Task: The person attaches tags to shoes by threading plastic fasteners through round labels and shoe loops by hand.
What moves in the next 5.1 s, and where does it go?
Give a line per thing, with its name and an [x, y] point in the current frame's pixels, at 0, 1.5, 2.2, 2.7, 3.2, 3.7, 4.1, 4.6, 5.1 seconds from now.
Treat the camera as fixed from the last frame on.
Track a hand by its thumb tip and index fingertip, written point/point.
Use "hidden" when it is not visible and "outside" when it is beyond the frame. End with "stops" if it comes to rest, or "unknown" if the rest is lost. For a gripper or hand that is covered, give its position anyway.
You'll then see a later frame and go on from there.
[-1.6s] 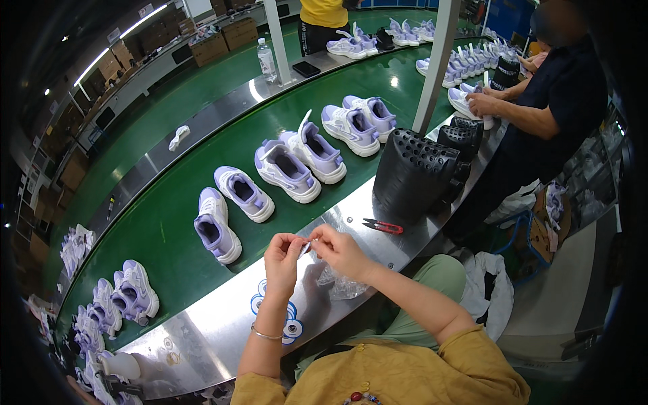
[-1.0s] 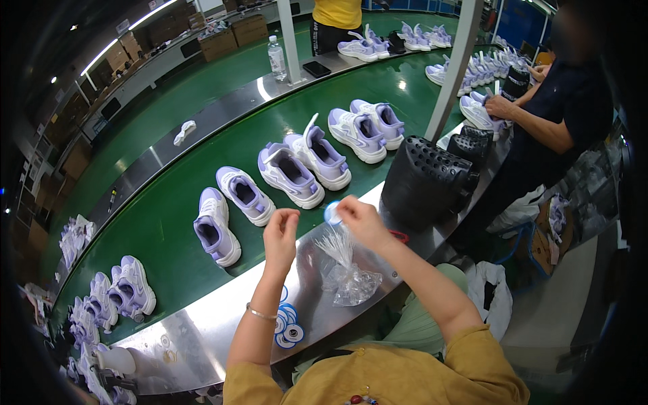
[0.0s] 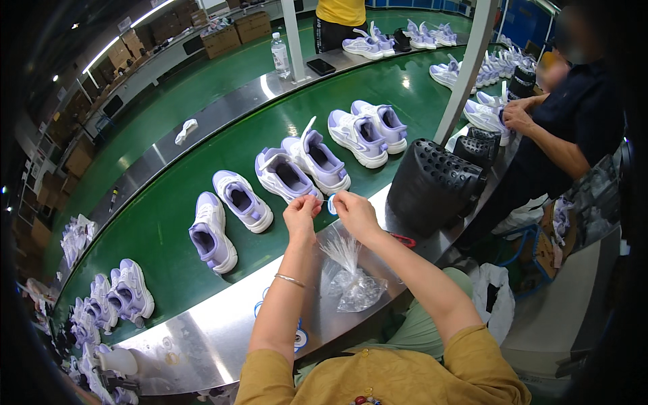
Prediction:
white and purple sneaker: [286, 176] [258, 194] [245, 200] [233, 206] [195, 228] [202, 221] [205, 216] [207, 221] [224, 254]
thin clear plastic fastener: [326, 200] [281, 211] [264, 220] [250, 226] [219, 248] [223, 244] [226, 240] hidden hidden
left hand: [312, 196]/[312, 197] [282, 217]/[283, 218] [260, 222]/[261, 223] [249, 232]/[249, 231] [219, 254]/[218, 252] [222, 249]/[221, 246] [223, 244]/[223, 243] [205, 238]/[209, 239] [227, 249]/[216, 242]
right hand: [338, 202]/[338, 202] [284, 209]/[283, 207] [266, 214]/[268, 215] [251, 225]/[254, 225] [221, 251]/[223, 248] [226, 244]/[229, 242] [226, 243]/[231, 242] [223, 232]/[224, 226] [244, 283]/[239, 276]

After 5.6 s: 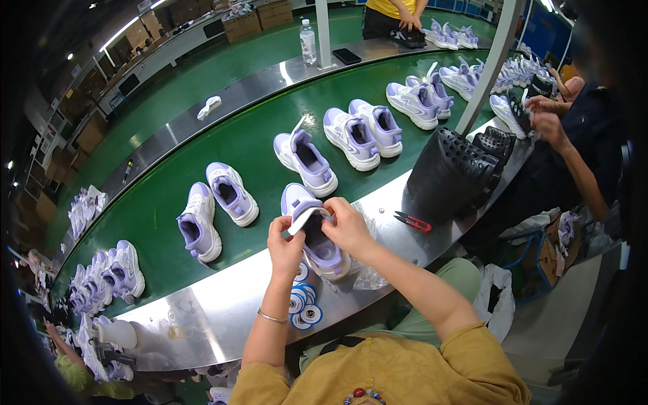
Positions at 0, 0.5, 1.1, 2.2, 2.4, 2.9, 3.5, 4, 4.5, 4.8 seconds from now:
white and purple sneaker: [315, 233] [313, 233] [319, 233] [332, 226] [326, 226] [323, 232] [309, 233] [305, 235] [261, 233] [220, 203]
round blue and white tag: hidden [335, 281] [335, 281] [372, 282] [369, 288] [351, 302] [330, 300] [325, 302] [310, 315] [242, 252]
left hand: [299, 230]/[292, 221] [296, 232]/[298, 210] [317, 243]/[323, 220] [344, 248]/[306, 228] [344, 254]/[304, 231] [335, 265]/[311, 243] [329, 266]/[300, 242] [326, 268]/[303, 254] [270, 263]/[255, 260] [214, 207]/[209, 211]
right hand: [322, 222]/[325, 208] [322, 217]/[318, 214] [328, 214]/[327, 205] [351, 243]/[341, 232] [356, 263]/[345, 249] [360, 232]/[357, 222] [336, 242]/[322, 238] [340, 248]/[320, 248] [333, 227]/[321, 217] [317, 218]/[311, 213]

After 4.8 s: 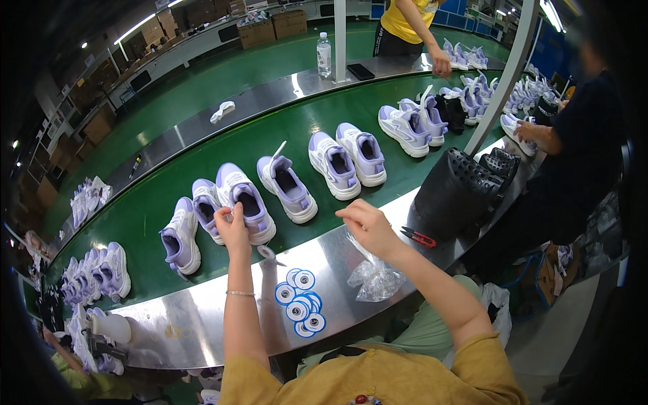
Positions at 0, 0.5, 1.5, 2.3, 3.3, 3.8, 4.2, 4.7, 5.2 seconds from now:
white and purple sneaker: [286, 188] [274, 181] [347, 238] [340, 240] [345, 242] [319, 244] [321, 242] [288, 213] [274, 203]
left hand: [236, 207]/[229, 211] [277, 187]/[265, 187] [327, 250]/[323, 227] [333, 247]/[319, 231] [314, 249]/[318, 241] [287, 250]/[287, 243] [287, 249]/[288, 242] [260, 212]/[262, 203] [305, 208]/[303, 197]
right hand: [347, 221]/[341, 215] [327, 229]/[321, 225] [354, 237]/[352, 223] [341, 240]/[328, 229] [348, 218]/[347, 213] [330, 254]/[323, 244] [327, 263]/[321, 250] [395, 217]/[391, 211] [387, 210]/[389, 210]

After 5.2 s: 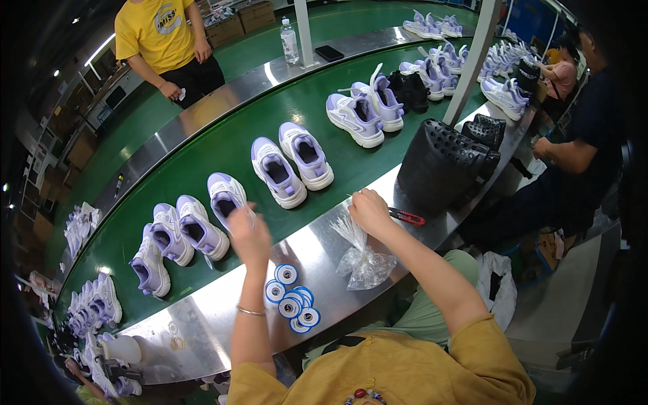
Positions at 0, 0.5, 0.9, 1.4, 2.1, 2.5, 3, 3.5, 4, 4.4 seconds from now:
round blue and white tag: [286, 273] [286, 273] [286, 273] [286, 275] [284, 278] [284, 254] [282, 251] [280, 270] [265, 259] hidden
thin clear plastic fastener: [350, 196] [339, 201] [333, 194] [347, 210] [325, 239] [311, 249] [290, 257] [267, 270] [248, 264] [236, 227]
left hand: [258, 219]/[253, 207] [368, 256]/[364, 241] [363, 261]/[359, 245] [282, 274]/[273, 264] [279, 277]/[274, 275] [277, 258]/[273, 258] [269, 262]/[265, 263] [261, 275]/[261, 268] [240, 268]/[241, 267] [220, 231]/[223, 230]
right hand: [355, 208]/[358, 206] [343, 204]/[347, 204] [335, 196]/[334, 189] [351, 206]/[348, 205] [330, 246]/[329, 245] [318, 254]/[319, 252] [295, 260]/[300, 259] [273, 274]/[273, 273] [255, 271]/[257, 269] [244, 233]/[246, 232]

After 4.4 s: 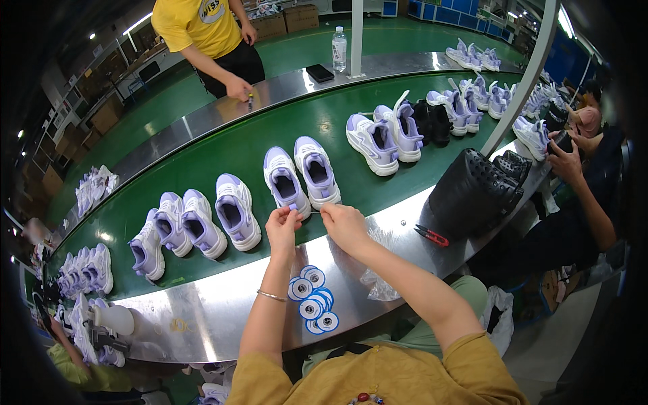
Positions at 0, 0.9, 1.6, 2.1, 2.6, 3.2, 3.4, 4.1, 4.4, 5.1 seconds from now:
round blue and white tag: hidden hidden hidden hidden hidden hidden [274, 220] [255, 242] stops
thin clear plastic fastener: [312, 208] [290, 203] [286, 200] [278, 199] [275, 202] [294, 200] hidden hidden hidden hidden
thin clear plastic fastener: hidden hidden hidden hidden hidden hidden hidden [409, 226] [423, 207] [393, 234]
left hand: [292, 210]/[292, 210] [272, 202]/[275, 200] [282, 205]/[282, 207] [274, 208]/[276, 199] [279, 211]/[275, 195] [296, 208]/[292, 198] [285, 213]/[286, 212] [422, 269]/[424, 255] [417, 273]/[418, 258] [321, 291]/[312, 283]
right hand: [325, 213]/[325, 213] [309, 199]/[304, 191] [290, 198]/[291, 199] [279, 199]/[280, 200] [277, 205]/[279, 203] [300, 202]/[300, 197] [358, 182]/[358, 178] [414, 227]/[415, 226] [425, 201]/[424, 203] [394, 233]/[393, 236]

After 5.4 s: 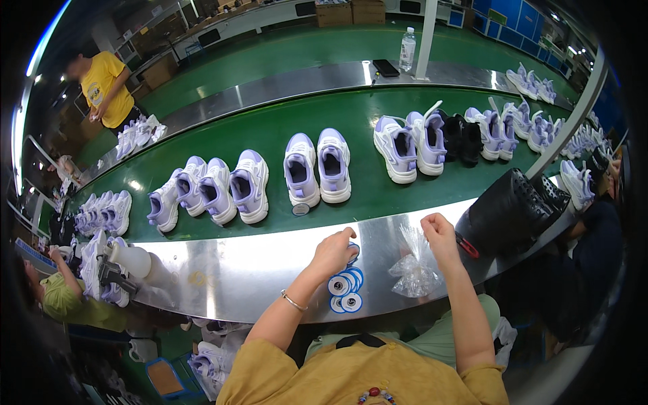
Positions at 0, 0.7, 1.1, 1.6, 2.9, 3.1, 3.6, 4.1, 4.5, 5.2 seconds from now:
white and purple sneaker: [395, 149] [395, 149] [395, 149] [395, 149] [374, 152] [374, 152] [373, 149] [344, 166] [341, 166] [344, 160]
round blue and white tag: [351, 251] [358, 221] [365, 222] [369, 227] hidden hidden hidden hidden hidden hidden
thin clear plastic fastener: [422, 222] [395, 213] [405, 207] [397, 209] [395, 185] [394, 177] [386, 172] [353, 189] [354, 181] [351, 177]
left hand: [354, 249]/[350, 239] [380, 208]/[378, 208] [386, 205]/[391, 212] [392, 209]/[393, 206] [381, 177]/[384, 180] [379, 175]/[381, 177] [380, 173]/[382, 176] [337, 181]/[338, 184] [345, 184]/[348, 180] [346, 183]/[346, 177]
right hand: [421, 221]/[422, 224] [398, 220]/[399, 212] [408, 214]/[407, 204] [403, 211]/[399, 208] [403, 189]/[401, 189] [403, 179]/[402, 178] [394, 173]/[394, 173] [370, 197]/[369, 194] [364, 189]/[361, 186] [354, 179]/[355, 172]

